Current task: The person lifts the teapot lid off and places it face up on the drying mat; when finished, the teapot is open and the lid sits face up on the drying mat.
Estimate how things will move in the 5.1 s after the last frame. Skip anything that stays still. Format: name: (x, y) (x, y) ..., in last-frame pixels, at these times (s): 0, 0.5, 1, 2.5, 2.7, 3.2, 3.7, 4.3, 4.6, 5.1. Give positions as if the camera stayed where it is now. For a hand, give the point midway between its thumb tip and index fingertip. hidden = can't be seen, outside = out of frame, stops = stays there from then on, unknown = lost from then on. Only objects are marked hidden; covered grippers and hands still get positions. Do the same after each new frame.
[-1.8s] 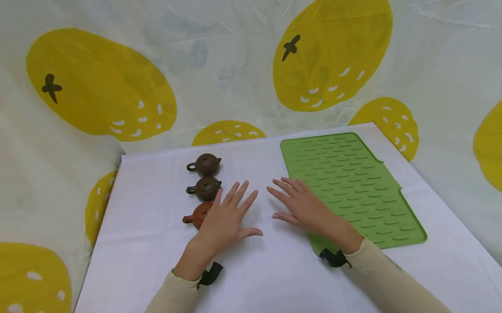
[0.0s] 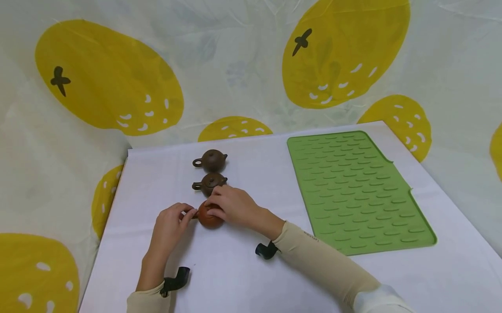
reddish-orange clay teapot lid: (209, 210) (209, 210) (209, 209) (304, 213) (307, 215) (308, 216) (319, 217) (327, 215) stops
right hand: (210, 211) (210, 210) (212, 207) (310, 214) (317, 216) (319, 218) (331, 218) (341, 216) (343, 213) (344, 212)

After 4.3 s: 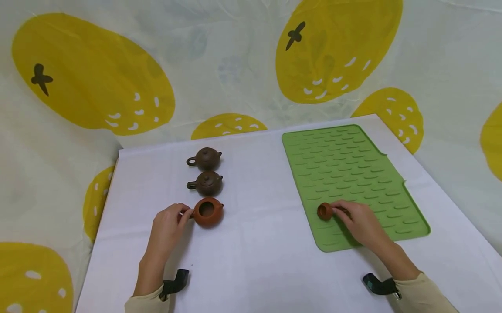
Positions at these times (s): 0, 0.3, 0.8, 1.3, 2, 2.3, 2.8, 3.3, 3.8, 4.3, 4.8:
left hand: (195, 213) (195, 213) (196, 213) (196, 213) (195, 211) (194, 205) (191, 182) (195, 180) stops
right hand: (338, 211) (340, 209) (341, 207) (336, 204) (303, 187) (268, 183) (234, 181) (213, 180) (209, 179) stops

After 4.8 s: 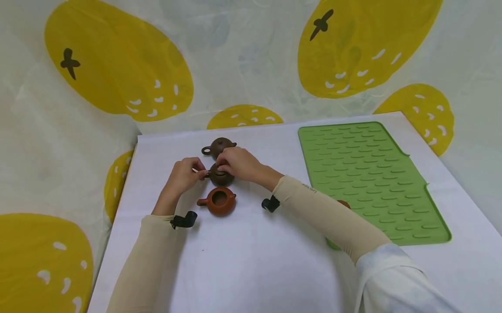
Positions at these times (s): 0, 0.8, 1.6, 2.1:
small dark brown teapot lid: (221, 168) (247, 158) (302, 167) (325, 177)
right hand: (222, 168) (250, 158) (308, 165) (332, 176)

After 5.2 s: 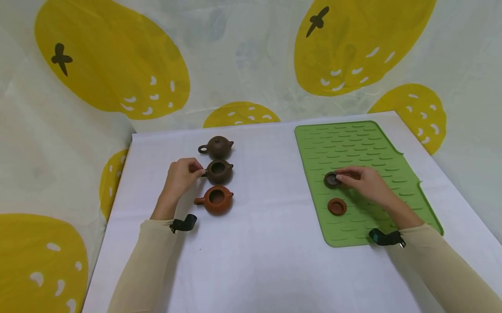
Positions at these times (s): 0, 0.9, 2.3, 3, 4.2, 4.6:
left hand: (207, 171) (207, 171) (201, 151) (207, 146) stops
right hand: (342, 176) (345, 167) (242, 152) (220, 145) (219, 142) (218, 137)

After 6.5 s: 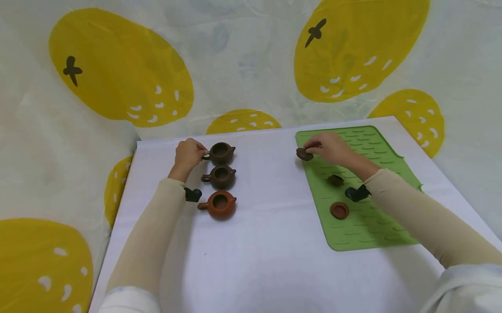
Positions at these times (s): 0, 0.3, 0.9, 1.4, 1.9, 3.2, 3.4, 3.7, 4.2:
brown domed teapot lid: (304, 154) (314, 153) (314, 164) (317, 161) (320, 159) stops
right hand: (311, 150) (321, 151) (323, 160) (322, 159) (327, 155) stops

